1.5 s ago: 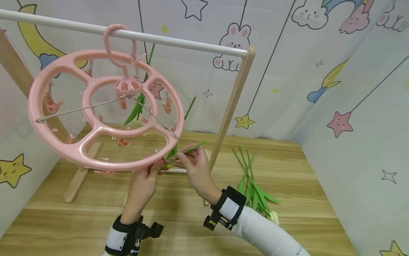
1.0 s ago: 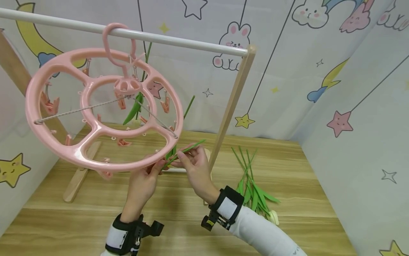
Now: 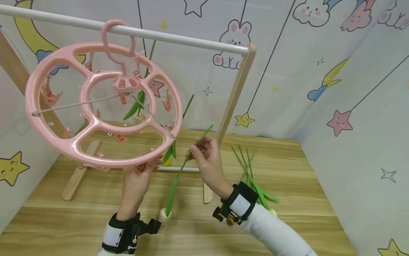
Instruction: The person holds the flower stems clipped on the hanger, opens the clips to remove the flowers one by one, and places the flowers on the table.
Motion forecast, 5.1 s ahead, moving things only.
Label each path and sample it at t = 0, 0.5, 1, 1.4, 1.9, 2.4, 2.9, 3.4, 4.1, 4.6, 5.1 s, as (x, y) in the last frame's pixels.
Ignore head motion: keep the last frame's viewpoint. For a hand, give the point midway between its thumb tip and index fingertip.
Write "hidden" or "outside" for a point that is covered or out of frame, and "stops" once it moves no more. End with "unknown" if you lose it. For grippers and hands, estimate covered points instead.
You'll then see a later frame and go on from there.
white tulip with green stem: (181, 170) (197, 173) (213, 172) (222, 166) (232, 159) (235, 156) (233, 157) (235, 162) (237, 172) (238, 174) (239, 176)
right hand: (190, 143) (204, 139) (218, 133) (228, 128) (239, 122) (243, 119) (237, 123) (239, 131) (241, 143) (241, 149) (242, 151)

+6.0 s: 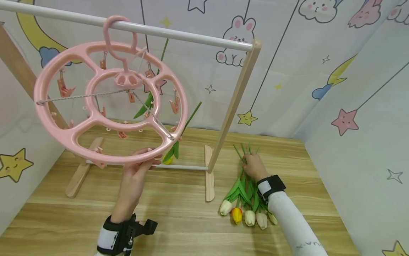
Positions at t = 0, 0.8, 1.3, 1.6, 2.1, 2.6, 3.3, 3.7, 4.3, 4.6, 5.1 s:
pink round clip hanger: (115, 102) (116, 106) (118, 108) (119, 111) (118, 112) (117, 112) (111, 112) (111, 111) (111, 105) stops
white tulip with green stem: (240, 179) (227, 202) stops
yellow tulip with green stem: (181, 133) (181, 133) (181, 133) (181, 133) (181, 133) (181, 133) (177, 154) (171, 162) (166, 161) stops
left hand: (153, 152) (154, 153) (155, 154) (153, 151) (168, 162) (171, 158) (166, 148) (167, 148) (168, 154) stops
right hand: (239, 161) (219, 173) (188, 155) (184, 142) (182, 146) (179, 155) (173, 165) (173, 169) (186, 150) (188, 146) (195, 141)

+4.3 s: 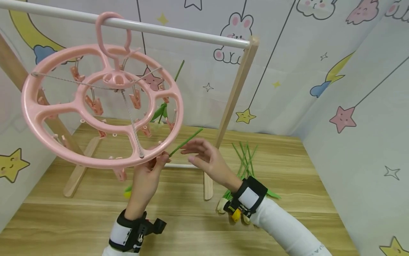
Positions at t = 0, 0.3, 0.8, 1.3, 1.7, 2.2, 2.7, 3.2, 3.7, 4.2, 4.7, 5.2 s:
yellow tulip with green stem: (162, 161) (160, 162) (161, 163) (159, 159) (161, 162) (161, 163) (160, 163) (160, 164) (160, 165) (170, 165) (183, 161) (192, 158)
left hand: (165, 153) (166, 154) (166, 152) (160, 150) (164, 152) (163, 151) (163, 153) (162, 154) (160, 153) (158, 153) stops
right hand: (183, 149) (186, 145) (193, 140) (192, 139) (189, 137) (184, 141) (182, 144) (178, 148) (177, 147) (190, 141) (203, 135) (214, 130)

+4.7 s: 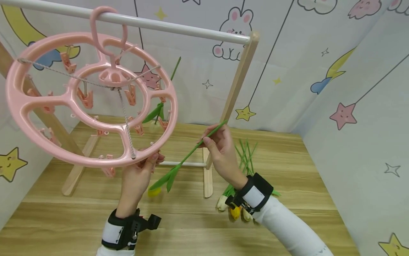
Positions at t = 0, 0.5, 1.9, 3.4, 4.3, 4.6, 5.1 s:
yellow tulip with green stem: (182, 161) (192, 158) (262, 129) (271, 162) (265, 166) (263, 168) (259, 171)
left hand: (157, 151) (156, 152) (152, 149) stops
right hand: (202, 133) (214, 129) (285, 91) (255, 127) (250, 141) (251, 146) (245, 148)

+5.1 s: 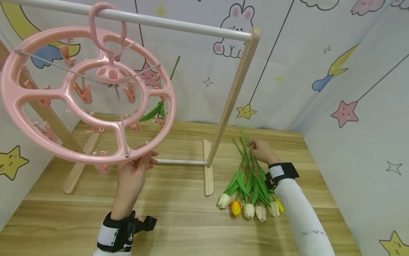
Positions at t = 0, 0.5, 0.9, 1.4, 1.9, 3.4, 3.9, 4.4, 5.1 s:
pink round clip hanger: (95, 95) (95, 94) (96, 95) (98, 98) (105, 106) (112, 111) (115, 110) (113, 112) (103, 110)
yellow tulip with green stem: (260, 169) (258, 173) (257, 174) (258, 174) (263, 178) stops
left hand: (149, 148) (149, 148) (149, 148) (150, 148) (154, 154) (131, 167) unknown
right hand: (245, 147) (242, 151) (240, 153) (241, 150) (222, 169) (175, 123) (178, 120) (179, 125) (172, 142)

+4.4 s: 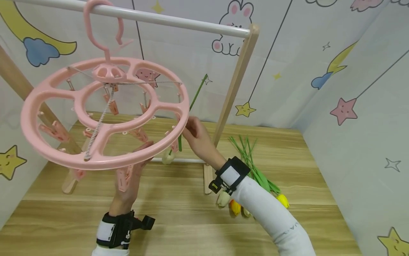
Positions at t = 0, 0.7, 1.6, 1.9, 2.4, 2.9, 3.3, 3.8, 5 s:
pink round clip hanger: (110, 110) (100, 109) (88, 108) (87, 108) (85, 104) stops
white tulip with green stem: (185, 119) (185, 119) (163, 155) (160, 154) stops
left hand: (138, 150) (162, 155) (160, 145) stops
right hand: (177, 124) (170, 141) (158, 164) (161, 161) (176, 131) (180, 131) (180, 130) (184, 126) (181, 125)

